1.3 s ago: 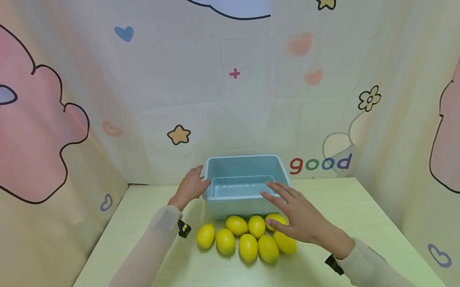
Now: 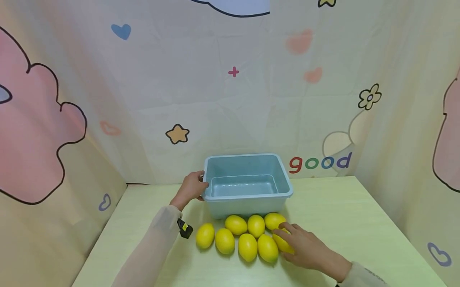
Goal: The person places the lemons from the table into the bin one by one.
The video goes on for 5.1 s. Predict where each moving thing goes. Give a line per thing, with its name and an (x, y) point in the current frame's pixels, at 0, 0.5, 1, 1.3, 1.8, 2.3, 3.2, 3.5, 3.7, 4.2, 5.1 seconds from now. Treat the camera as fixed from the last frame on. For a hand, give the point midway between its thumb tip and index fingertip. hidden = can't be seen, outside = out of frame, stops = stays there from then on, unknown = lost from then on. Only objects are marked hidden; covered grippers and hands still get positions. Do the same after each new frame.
yellow lemon: (283, 242) (283, 242) (284, 248) (285, 251) (287, 250) (288, 238) (289, 206) (287, 197) (285, 190) (283, 179) (269, 158)
right hand: (276, 236) (276, 238) (276, 242) (280, 247) (280, 246) (280, 234) (279, 204) (277, 194) (275, 188) (274, 178) (261, 160)

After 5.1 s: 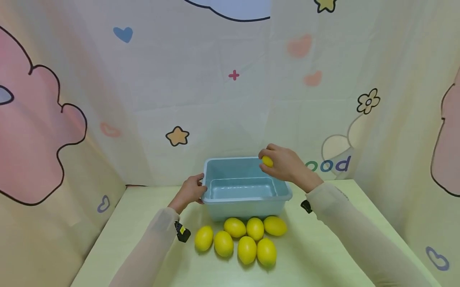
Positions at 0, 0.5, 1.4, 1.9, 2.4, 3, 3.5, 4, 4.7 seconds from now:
yellow lemon: (268, 161) (261, 158) (253, 164) (257, 183) (261, 195) stops
right hand: (260, 162) (256, 160) (249, 169) (252, 169) (256, 168) (259, 169) (257, 172) (255, 175) (253, 188)

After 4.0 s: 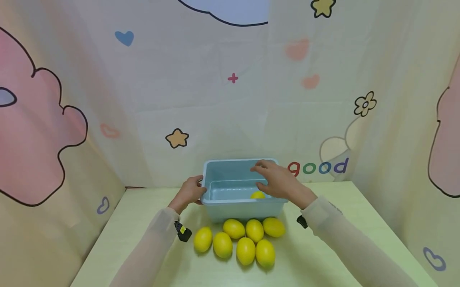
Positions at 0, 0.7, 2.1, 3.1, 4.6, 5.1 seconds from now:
yellow lemon: (265, 254) (265, 254) (265, 254) (265, 255) (273, 261) (274, 263)
right hand: (254, 176) (252, 189) (259, 228) (261, 248) (269, 257) (270, 260)

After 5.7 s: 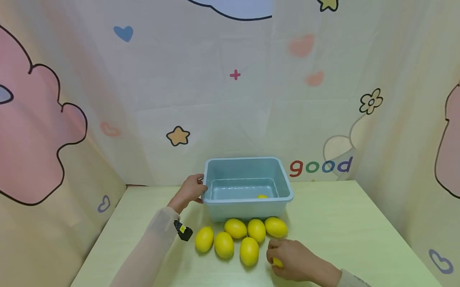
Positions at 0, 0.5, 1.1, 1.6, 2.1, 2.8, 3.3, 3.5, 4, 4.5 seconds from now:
yellow lemon: (278, 262) (279, 252) (280, 232) (280, 217) (279, 211) (275, 193) (267, 185) (264, 181) (262, 173) (261, 167)
right hand: (272, 258) (271, 248) (270, 229) (269, 214) (268, 207) (266, 192) (259, 183) (256, 180) (256, 172) (254, 168)

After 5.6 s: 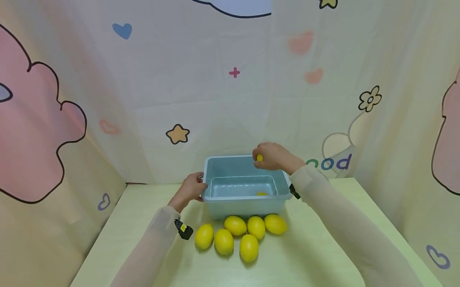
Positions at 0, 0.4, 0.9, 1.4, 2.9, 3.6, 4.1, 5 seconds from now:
yellow lemon: (260, 158) (258, 159) (255, 163) (222, 188) stops
right hand: (256, 162) (254, 164) (248, 167) (247, 164) (256, 173) (254, 190) (252, 210) (246, 236)

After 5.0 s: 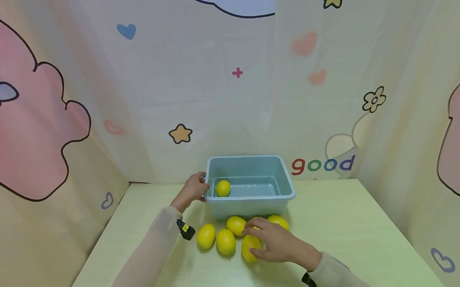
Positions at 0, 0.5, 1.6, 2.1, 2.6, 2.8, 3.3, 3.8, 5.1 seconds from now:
yellow lemon: (250, 249) (250, 251) (251, 266) (252, 267) (253, 259) (252, 255) (257, 232) (257, 209) (254, 174)
right hand: (248, 236) (246, 243) (246, 261) (248, 262) (247, 254) (246, 251) (249, 230) (250, 208) (248, 176)

